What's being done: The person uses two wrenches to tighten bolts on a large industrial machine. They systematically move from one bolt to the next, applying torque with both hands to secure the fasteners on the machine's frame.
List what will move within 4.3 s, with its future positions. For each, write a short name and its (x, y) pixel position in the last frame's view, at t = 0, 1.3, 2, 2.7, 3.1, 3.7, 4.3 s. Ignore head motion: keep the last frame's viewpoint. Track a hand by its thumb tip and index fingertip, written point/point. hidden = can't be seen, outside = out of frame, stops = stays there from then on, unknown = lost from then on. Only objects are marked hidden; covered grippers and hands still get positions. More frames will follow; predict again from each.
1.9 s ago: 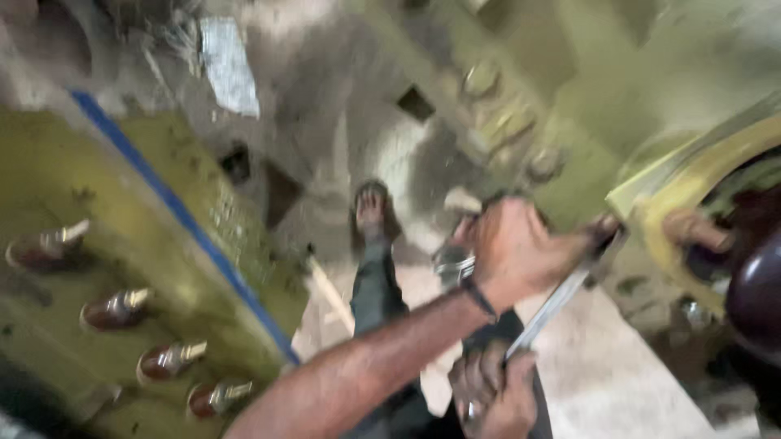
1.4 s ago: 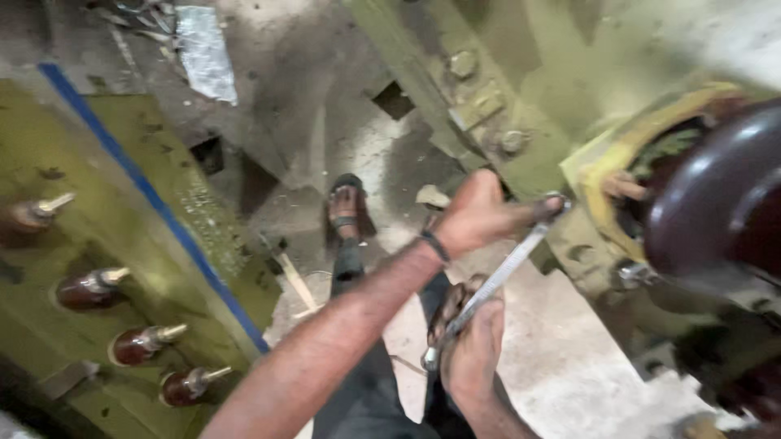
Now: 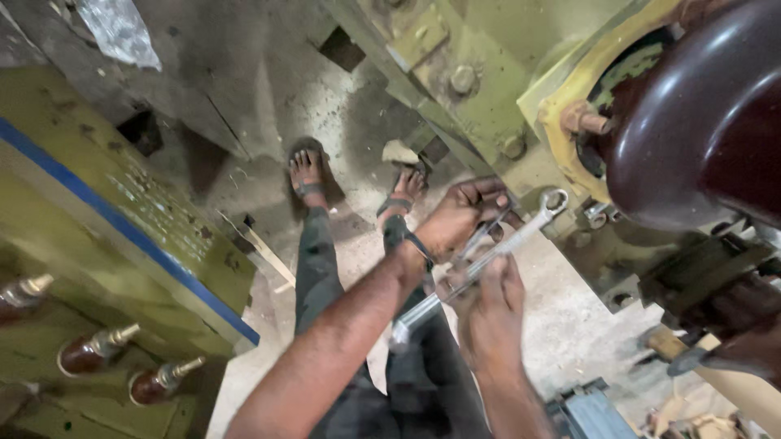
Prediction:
long silver ring wrench: (481, 263) (578, 261) (577, 259) (562, 273) (548, 268) (554, 274) (447, 187)
small silver spanner: (473, 241) (467, 205) (463, 202) (476, 215) (470, 214) (469, 212) (515, 218)
left hand: (509, 198)/(519, 189) (498, 190)/(513, 176) (506, 182)/(516, 175) (506, 189)/(518, 186) (503, 200)/(520, 187) (504, 191)/(509, 187) (486, 209)/(502, 190)
right hand: (495, 267)/(477, 266) (581, 266)/(567, 269) (589, 264)/(573, 265) (565, 278)/(540, 274) (546, 260)/(525, 270) (558, 277)/(536, 271) (491, 200)/(467, 185)

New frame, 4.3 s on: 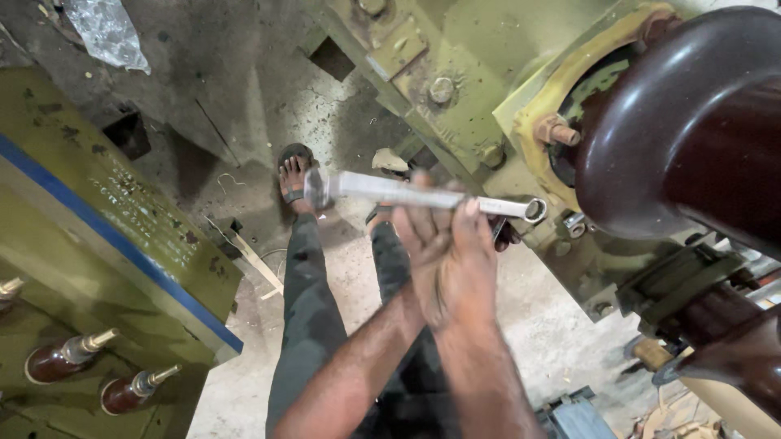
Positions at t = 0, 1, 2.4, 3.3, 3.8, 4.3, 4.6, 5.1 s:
long silver ring wrench: (430, 198) (436, 259) (468, 286) (427, 184) (546, 280) (428, 218) (467, 294) (544, 275)
small silver spanner: (497, 229) hidden (468, 245) (455, 227) (448, 217) (491, 236) (460, 238) (450, 215)
left hand: (468, 220)/(484, 202) (490, 210)/(497, 208) (497, 209)/(502, 213) (439, 210)/(442, 192) (488, 203)/(493, 200) (453, 210)/(475, 198) (487, 211)/(498, 207) (477, 201)/(484, 197)
right hand: (472, 211)/(449, 196) (470, 246)/(450, 235) (486, 281)/(465, 266) (468, 222)/(451, 201) (549, 285)/(530, 286) (467, 216)/(446, 204) (479, 296)/(457, 286) (537, 276)/(519, 284)

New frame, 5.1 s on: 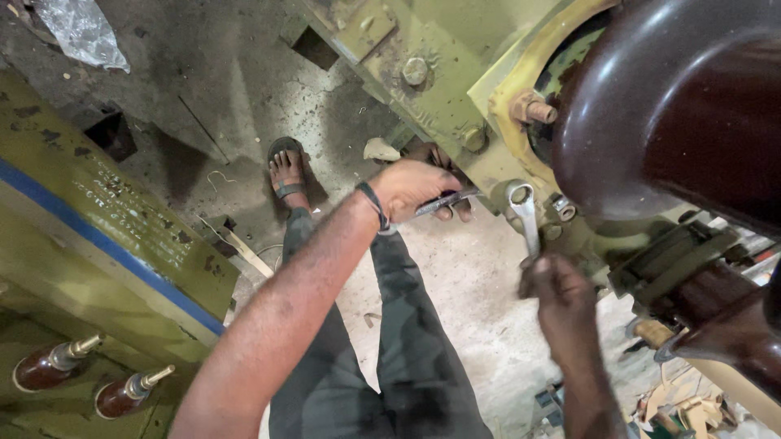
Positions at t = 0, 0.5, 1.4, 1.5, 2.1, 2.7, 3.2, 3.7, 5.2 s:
long silver ring wrench: (537, 259) (461, 283) (412, 180) (429, 258) (540, 255) (488, 281) (542, 259) (433, 258) (439, 250)
small silver spanner: (439, 202) (455, 229) (470, 220) (472, 219) (440, 212) (448, 226) (439, 214) (451, 221) hidden
left hand: (467, 186)/(474, 182) (472, 202)/(479, 199) (439, 193)/(453, 179) (467, 200)/(482, 191) (467, 193)/(473, 193) (477, 195)/(482, 198) (470, 191)/(476, 194) (475, 196)/(484, 192) (495, 174)/(481, 186)
right hand: (530, 260)/(513, 270) (481, 278)/(456, 265) (455, 199)/(438, 166) (462, 256)/(448, 229) (530, 269)/(518, 264) (492, 282)/(469, 271) (544, 258)/(521, 269) (464, 257)/(440, 251) (420, 274)/(395, 284)

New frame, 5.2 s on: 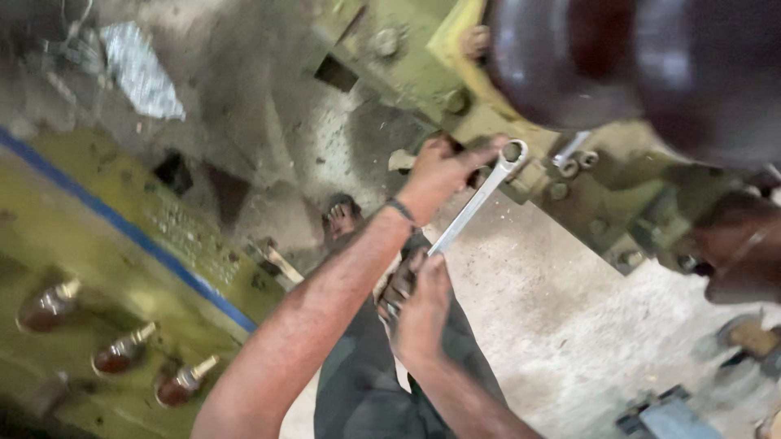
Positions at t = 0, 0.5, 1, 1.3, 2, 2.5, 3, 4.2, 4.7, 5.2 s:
long silver ring wrench: (454, 229) (545, 225) (554, 209) (531, 213) (487, 233) (534, 219) (527, 218) (528, 217) (512, 227) (521, 218)
left hand: (499, 146)/(489, 162) (453, 185)/(457, 187) (457, 184)/(455, 189) (497, 148)/(463, 183) (488, 137)/(471, 163) (490, 145)/(478, 166) (492, 139)/(477, 155) (480, 140)/(462, 158) (485, 138)/(459, 170) (483, 144)/(460, 170)
right hand: (437, 255)/(414, 267) (564, 257)/(547, 268) (581, 228)/(567, 239) (550, 242)/(538, 256) (483, 290)/(487, 281) (568, 260)/(555, 274) (542, 253)/(539, 267) (550, 252)/(545, 268) (531, 278)/(521, 273) (553, 253)/(547, 271)

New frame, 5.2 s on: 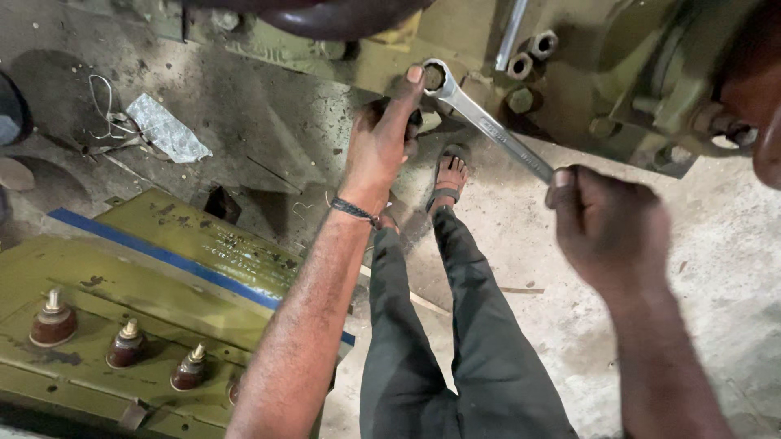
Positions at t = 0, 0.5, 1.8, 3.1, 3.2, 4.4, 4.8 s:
long silver ring wrench: (510, 143) (476, 183) (482, 161) (497, 161) (488, 152) hidden (503, 138)
left hand: (413, 74)/(415, 113) (406, 64)/(398, 78) (414, 48)/(407, 47) (418, 51)/(389, 63) (418, 51)/(390, 64) unknown
right hand: (561, 172)/(562, 197) (462, 248)/(486, 235) (490, 233)/(510, 220) (509, 226)/(519, 232) (511, 223)/(521, 228) unknown

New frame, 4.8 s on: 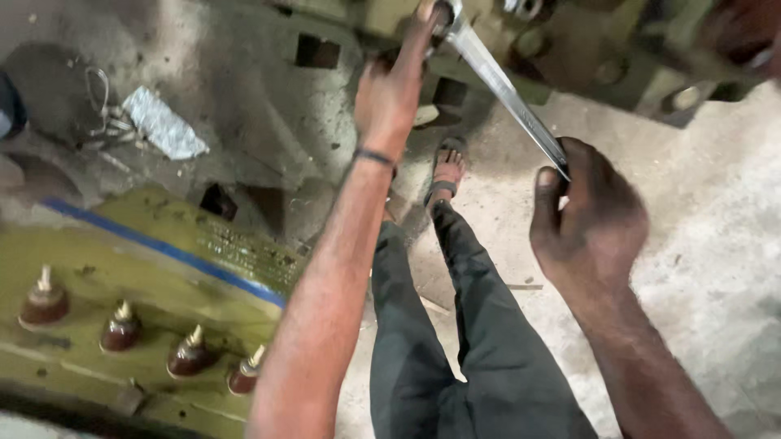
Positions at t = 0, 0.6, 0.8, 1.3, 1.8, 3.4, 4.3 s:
long silver ring wrench: (508, 95) (531, 79) (507, 105) (504, 99) (502, 107) (540, 121) (584, 122)
left hand: (413, 23)/(402, 70) (425, 38)/(421, 90) (423, 26)/(418, 71) (409, 37)/(398, 57) (429, 34)/(420, 63) (403, 51)/(396, 53) (423, 153)/(428, 121)
right hand: (550, 169)/(567, 148) (592, 114)/(597, 113) (558, 145)/(554, 157) (536, 154)/(549, 174) (536, 170)/(538, 181) (534, 185)/(569, 163) (594, 121)/(589, 128)

